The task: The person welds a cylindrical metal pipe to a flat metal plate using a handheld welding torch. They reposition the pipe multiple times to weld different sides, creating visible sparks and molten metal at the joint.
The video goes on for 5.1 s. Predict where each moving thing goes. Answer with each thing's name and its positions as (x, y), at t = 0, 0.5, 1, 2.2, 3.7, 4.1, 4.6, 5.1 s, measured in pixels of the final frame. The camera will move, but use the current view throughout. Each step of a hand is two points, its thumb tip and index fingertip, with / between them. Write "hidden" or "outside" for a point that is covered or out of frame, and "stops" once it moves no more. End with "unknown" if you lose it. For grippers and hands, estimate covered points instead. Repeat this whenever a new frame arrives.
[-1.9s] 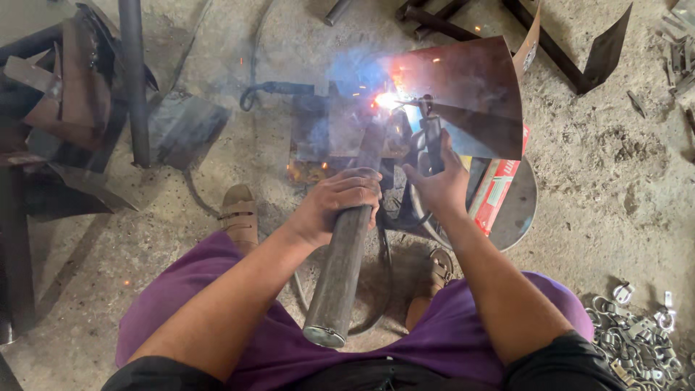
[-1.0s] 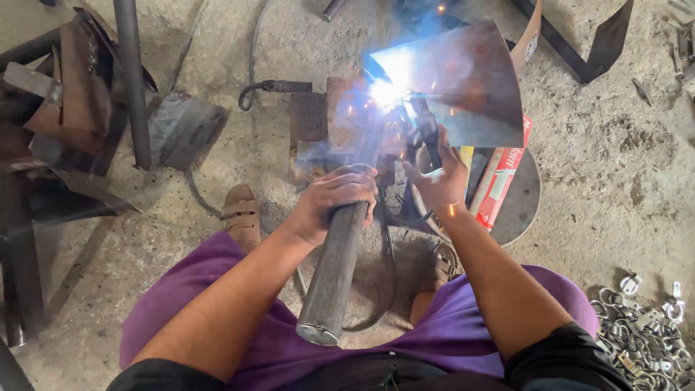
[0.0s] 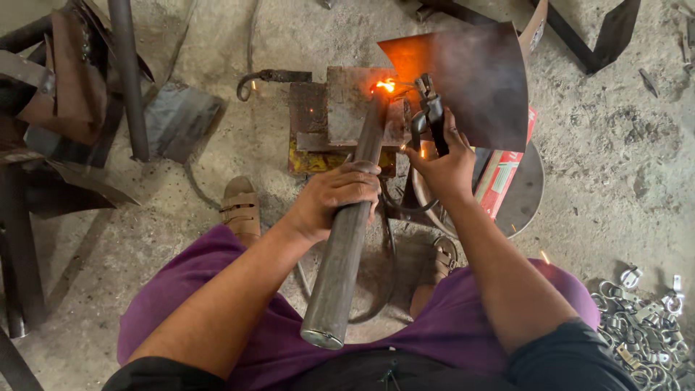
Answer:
right hand: (409, 149)/(450, 104) (408, 154)/(446, 106) (419, 148)/(463, 102) (418, 152)/(446, 108) (418, 153)/(441, 122) (418, 152)/(447, 108) (418, 154)/(454, 107) (424, 148)/(447, 110)

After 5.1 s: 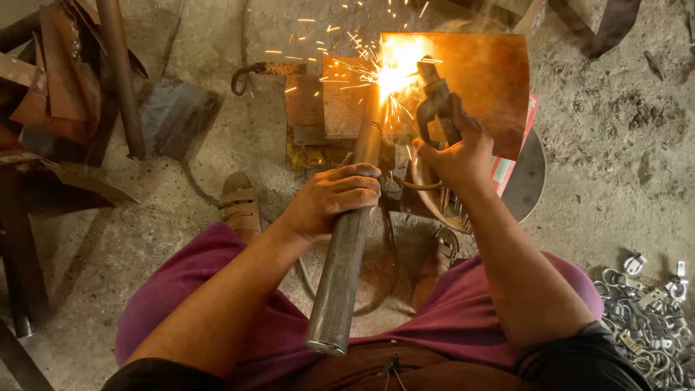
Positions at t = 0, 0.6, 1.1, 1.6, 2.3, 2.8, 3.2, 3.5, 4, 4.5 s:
black welding electrode holder: (438, 101) (435, 102) (514, 101) (622, 155) outside (632, 151) (494, 89) (422, 68) (393, 95) hidden
metal pipe with rusty curved plate: (364, 159) (364, 157) (363, 133) (348, 79) outside outside outside outside outside hidden
left hand: (374, 211)/(372, 202) (375, 213)/(373, 200) (387, 149)/(378, 136) (351, 57)/(325, 51) outside (336, 96)/(320, 70) (255, 146)/(229, 129) (242, 155)/(232, 134) (191, 146)/(165, 133) (53, 322)/(60, 322)
right hand: (423, 141)/(445, 100) (418, 145)/(439, 111) (482, 131)/(512, 93) (635, 152)/(612, 160) outside (674, 130)/(628, 134) (465, 91)/(473, 96) (379, 91)/(436, 61) (362, 118)/(393, 95) (331, 130)/(340, 139)

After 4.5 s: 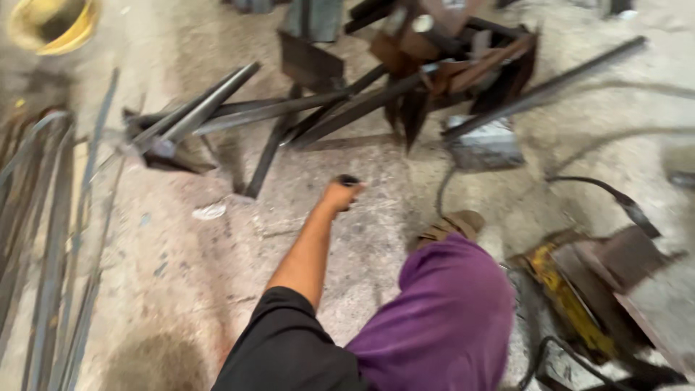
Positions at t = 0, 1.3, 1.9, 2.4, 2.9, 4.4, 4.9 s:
metal pipe with blue-gray plate: (285, 106) (285, 106) (285, 106) (285, 106) (285, 106) (285, 106) (306, 119)
pair of dark pipes with steel plates: (187, 122) (179, 121) (197, 137) (242, 170) (326, 195) (416, 155) (416, 155)
left hand: (371, 181)/(365, 182) (187, 134)/(156, 109) (201, 166)/(178, 144) (239, 205)/(214, 173) (349, 208)/(321, 198) (255, 174)/(245, 164) (265, 178)/(259, 172)
right hand: (694, 315)/(665, 318) (550, 247)/(539, 256) (566, 269)/(551, 275) (605, 302)/(586, 302) outside/(671, 378) unknown

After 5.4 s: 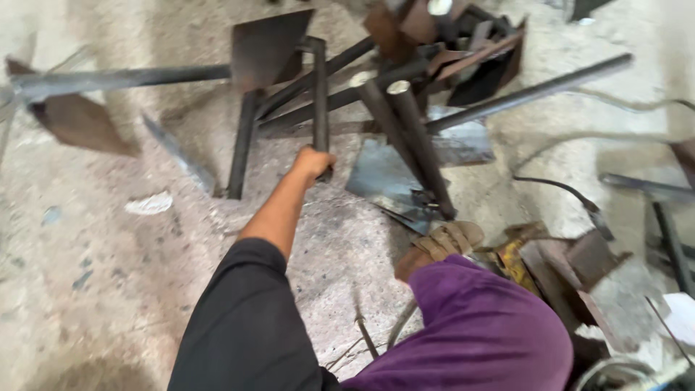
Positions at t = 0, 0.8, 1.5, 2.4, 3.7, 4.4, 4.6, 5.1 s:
metal pipe with blue-gray plate: (319, 92) (516, 86) (644, 267) (602, 248) (612, 257) (600, 247) stops
left hand: (338, 155)/(331, 155) (679, 345)/outside outside outside outside outside outside outside
right hand: outside/(648, 385) outside outside outside outside (694, 377)/outside outside (690, 377)/outside

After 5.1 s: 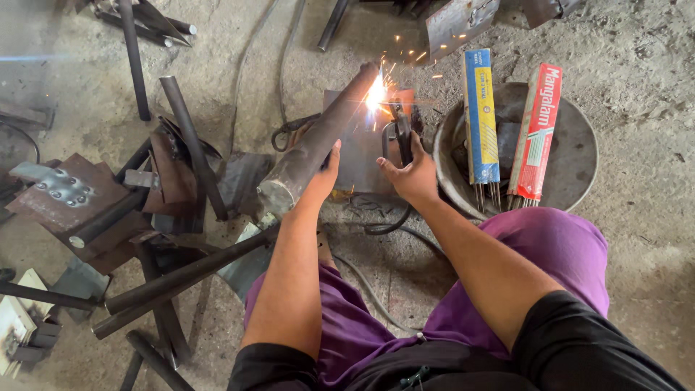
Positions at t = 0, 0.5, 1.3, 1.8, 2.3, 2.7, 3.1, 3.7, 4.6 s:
left hand: (338, 141)/(326, 128) (339, 144)/(317, 126) (346, 146)/(328, 132) (344, 145)/(325, 132) (344, 146)/(328, 133) (342, 143)/(333, 129) (340, 145)/(328, 133) (341, 142)/(333, 130) (340, 147)/(316, 111)

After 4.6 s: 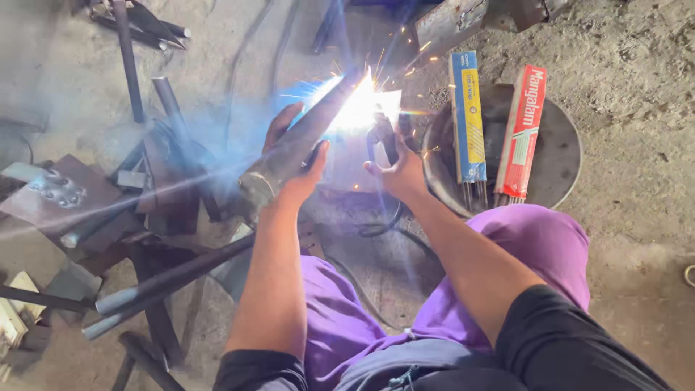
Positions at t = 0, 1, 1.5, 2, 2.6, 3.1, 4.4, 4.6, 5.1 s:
black welding electrode holder: (386, 138) (399, 152) (344, 160) (335, 148) (335, 147) (338, 144) (343, 141) stops
metal pipe with blue-gray plate: (317, 122) (347, 98) (320, 100) (314, 104) (319, 105) (324, 104) (355, 96) stops
left hand: (324, 145)/(299, 110) (369, 117)/(355, 80) (264, 101)/(253, 83) (257, 108)/(245, 91) (259, 106)/(247, 88) (260, 109)/(248, 92) (269, 104)/(258, 89) (272, 105)/(259, 90) (275, 101)/(258, 82)
right hand: (366, 163)/(403, 129) (400, 175)/(404, 140) (359, 178)/(344, 157) (342, 160)/(330, 139) (345, 161)/(333, 140) (350, 160)/(338, 139) (356, 159)/(347, 136) stops

